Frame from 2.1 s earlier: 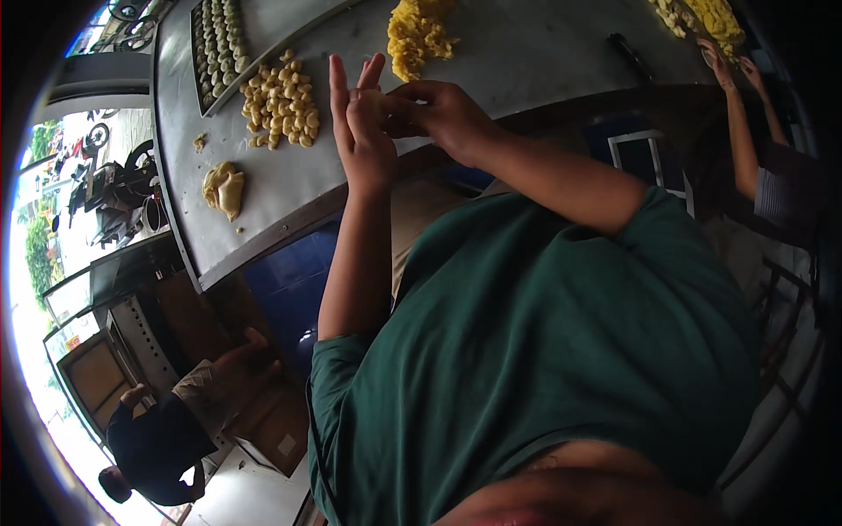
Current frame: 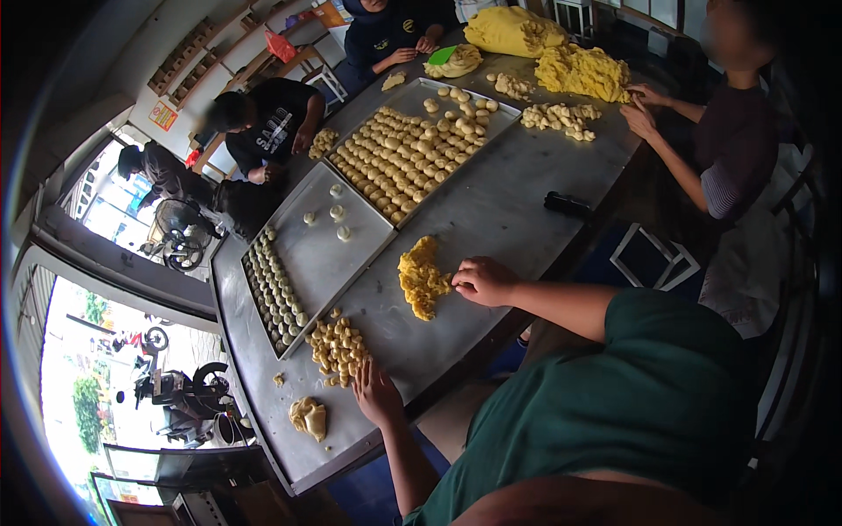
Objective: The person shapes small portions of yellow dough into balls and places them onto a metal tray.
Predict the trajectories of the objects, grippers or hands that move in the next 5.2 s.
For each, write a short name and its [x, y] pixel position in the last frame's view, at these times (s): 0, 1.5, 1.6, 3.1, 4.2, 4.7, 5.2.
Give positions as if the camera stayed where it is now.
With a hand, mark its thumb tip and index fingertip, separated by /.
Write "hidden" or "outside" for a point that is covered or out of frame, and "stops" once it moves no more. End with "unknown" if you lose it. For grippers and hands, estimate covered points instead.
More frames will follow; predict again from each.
left hand: [382, 371]/[370, 358] [415, 356]/[411, 352] [413, 356]/[408, 352] [408, 359]/[398, 350] stops
right hand: [459, 290]/[456, 286] [432, 279]/[422, 266] [433, 280]/[423, 268] [466, 289]/[453, 284] [597, 316]/[597, 309] [538, 354]/[535, 343] [535, 350]/[521, 340]

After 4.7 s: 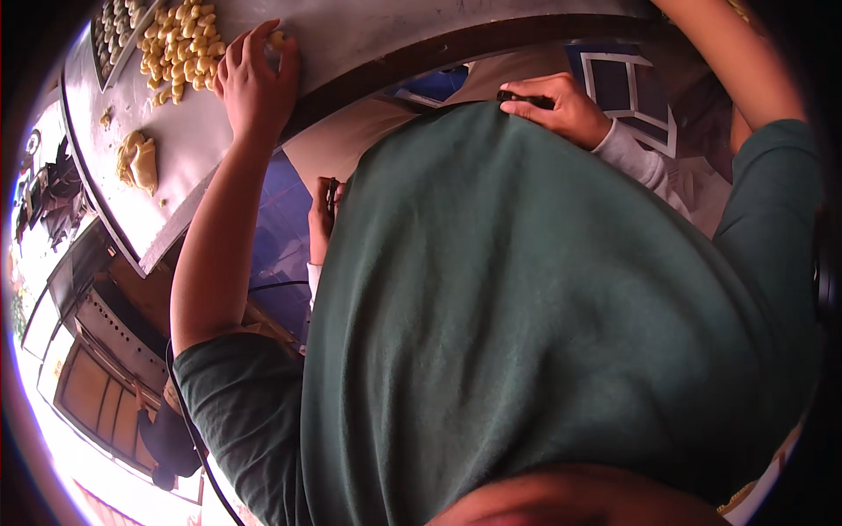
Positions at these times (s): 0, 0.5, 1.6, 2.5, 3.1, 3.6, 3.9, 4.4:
pale dough wrapper piece: [276, 41] [277, 42] [281, 49] [273, 49] [268, 49] [265, 54] [264, 51] [274, 47]
left hand: [291, 42]/[273, 22] [293, 44]/[276, 23] [292, 52]/[277, 35] [274, 57]/[259, 39] [275, 52]/[260, 35] [278, 54]/[264, 34] [281, 54]/[267, 35] [289, 48]/[274, 26]
right hand: [504, 104]/[499, 86] [496, 95]/[479, 71] outside outside outside outside [571, 6]/outside [451, 166]/[435, 142]

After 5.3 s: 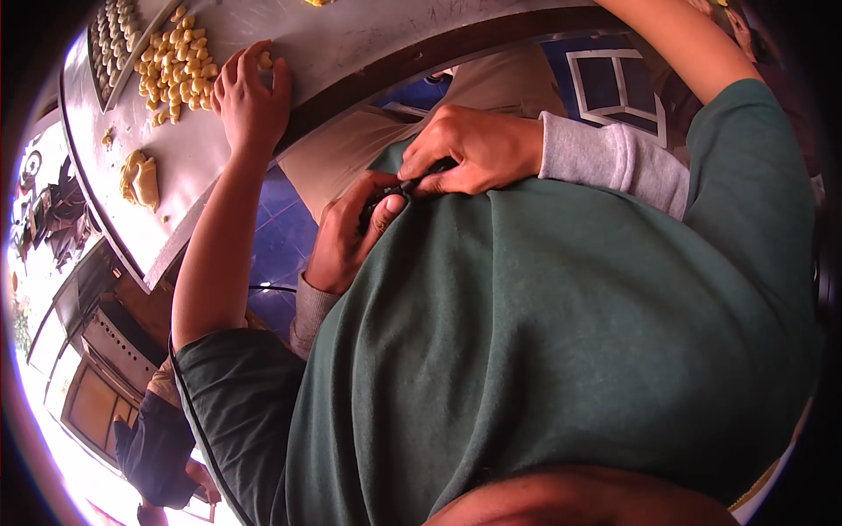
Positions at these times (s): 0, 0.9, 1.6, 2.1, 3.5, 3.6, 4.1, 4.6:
right hand: [417, 192]/[403, 169] [418, 200]/[394, 167] [439, 81]/[412, 34] outside outside outside outside outside

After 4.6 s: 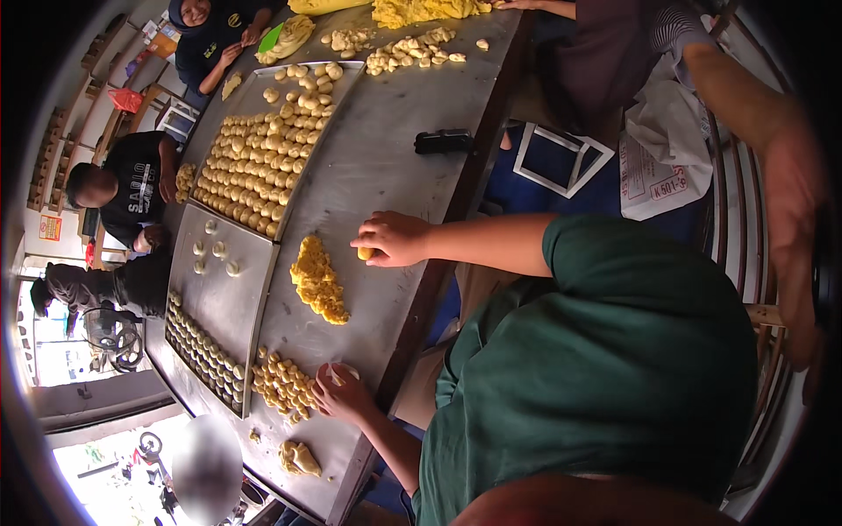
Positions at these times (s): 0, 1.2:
right hand: [371, 263]/[354, 245] [380, 243]/[362, 215]

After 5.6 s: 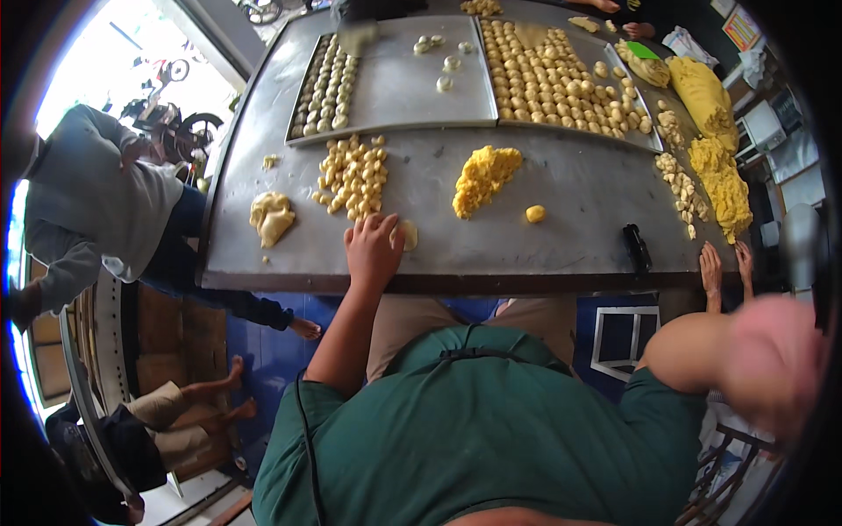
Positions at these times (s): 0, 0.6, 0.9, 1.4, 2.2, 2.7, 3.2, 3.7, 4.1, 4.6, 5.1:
pale dough wrapper piece: [408, 235] [408, 235] [408, 235] [410, 234] [442, 262] [448, 239] [447, 246] [450, 234] [452, 230] [456, 223] [434, 235]
left hand: [400, 231]/[393, 220] [398, 233]/[393, 227] [399, 233]/[392, 230] [394, 226]/[394, 224] [462, 281]/[453, 254] [464, 258]/[454, 232] [464, 258]/[453, 240] [467, 248]/[458, 228] [465, 254]/[460, 245] [448, 208]/[433, 172] [427, 211]/[395, 181]

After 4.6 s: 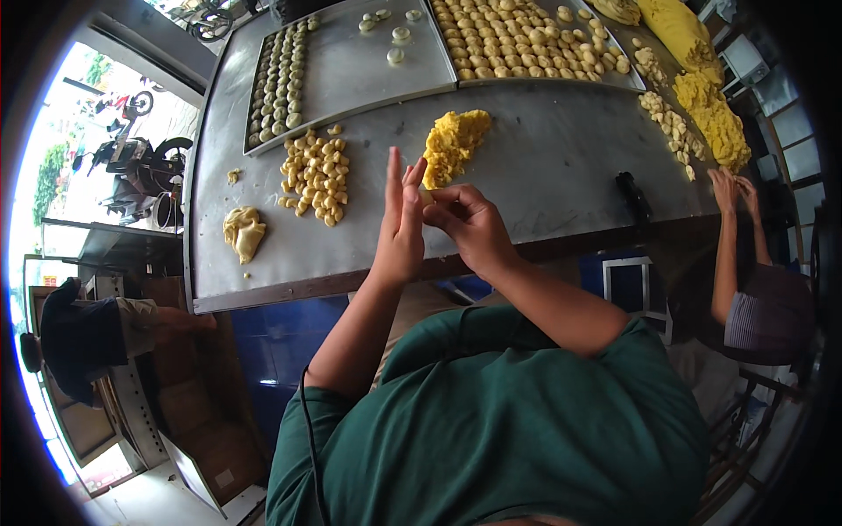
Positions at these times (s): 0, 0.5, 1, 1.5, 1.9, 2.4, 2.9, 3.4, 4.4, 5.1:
pale dough wrapper piece: [424, 201] [404, 219] hidden hidden hidden hidden hidden hidden hidden hidden
left hand: [409, 188]/[388, 151] [390, 195]/[352, 169] [392, 203]/[390, 188] [392, 232]/[390, 216] [297, 215]/[287, 202] [304, 213]/[292, 215] [300, 219]/[292, 220] [393, 226]/[393, 213] [393, 224]/[388, 215] [391, 223]/[386, 212]
right hand: [430, 205]/[422, 198] [431, 225]/[431, 200] [476, 190]/[479, 171] [477, 194]/[477, 180] [472, 193]/[471, 178] [475, 192]/[476, 180] [476, 184]/[478, 173] [485, 147]/[480, 145] [484, 140]/[480, 126] [473, 168]/[463, 154]

